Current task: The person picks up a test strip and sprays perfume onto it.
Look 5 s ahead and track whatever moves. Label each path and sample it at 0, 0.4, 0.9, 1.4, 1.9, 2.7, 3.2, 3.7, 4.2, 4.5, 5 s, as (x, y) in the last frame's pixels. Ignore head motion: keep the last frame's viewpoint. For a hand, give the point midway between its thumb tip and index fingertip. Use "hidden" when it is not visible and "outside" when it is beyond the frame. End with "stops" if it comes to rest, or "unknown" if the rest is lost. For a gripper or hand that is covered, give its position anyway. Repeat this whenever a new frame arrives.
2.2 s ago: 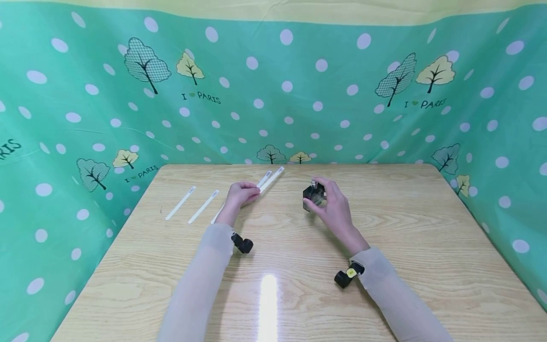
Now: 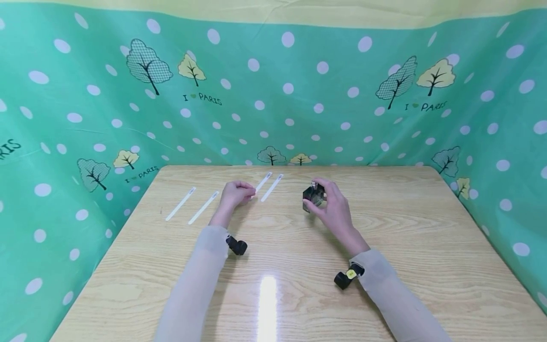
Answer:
left hand: (250, 190) (247, 187) (241, 186) (234, 187) (226, 188) (210, 190) (199, 194) (184, 198) (167, 202) (160, 206) (158, 214)

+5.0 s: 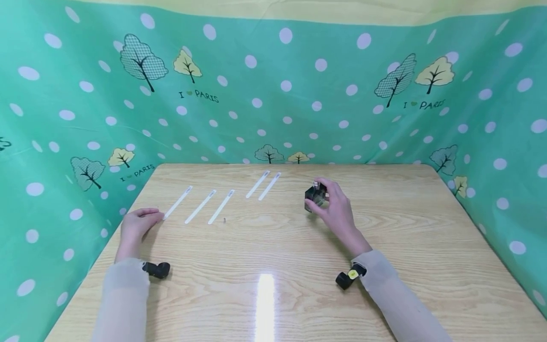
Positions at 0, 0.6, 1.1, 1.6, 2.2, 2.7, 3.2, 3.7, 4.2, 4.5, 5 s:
white paper test strip: (177, 203) (173, 203) (177, 204) (179, 201) (178, 194) (184, 192) (204, 191) (217, 191) (232, 190) (238, 190) (248, 191)
left hand: (154, 214) (157, 217) (157, 218) (158, 217) (158, 210) (167, 207) (184, 205) (198, 204) (212, 204) (218, 204) (226, 205)

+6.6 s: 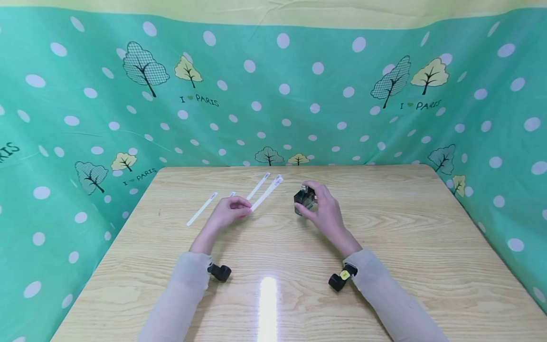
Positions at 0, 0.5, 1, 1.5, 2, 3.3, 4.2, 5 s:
white paper test strip: (267, 194) (273, 193) (280, 194) (283, 194) (283, 193) (279, 182) (281, 185) (280, 188)
left hand: (246, 210) (253, 209) (258, 211) (262, 211) (262, 211) (262, 197) stops

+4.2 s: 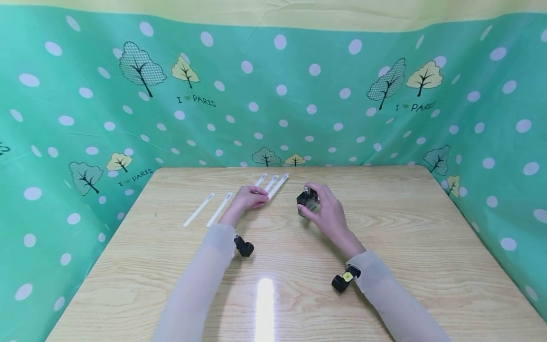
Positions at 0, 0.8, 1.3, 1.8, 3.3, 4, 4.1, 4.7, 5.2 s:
left hand: (265, 198) (263, 199) (261, 198) (254, 195) (217, 195) (192, 201) (189, 202) (175, 215) (179, 222)

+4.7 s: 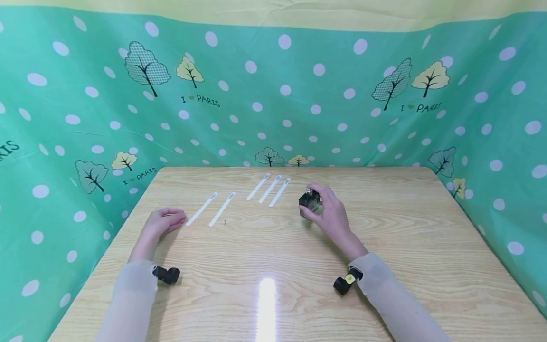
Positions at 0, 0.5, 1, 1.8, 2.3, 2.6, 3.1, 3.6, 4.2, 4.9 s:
white paper test strip: (202, 209) (203, 208) (203, 207) (206, 212) (206, 209) (203, 204) (210, 186) (231, 183) (252, 185) (270, 190)
left hand: (178, 214) (182, 221) (181, 222) (180, 224) (180, 225) (180, 222) (192, 206) (214, 203) (235, 205) (252, 209)

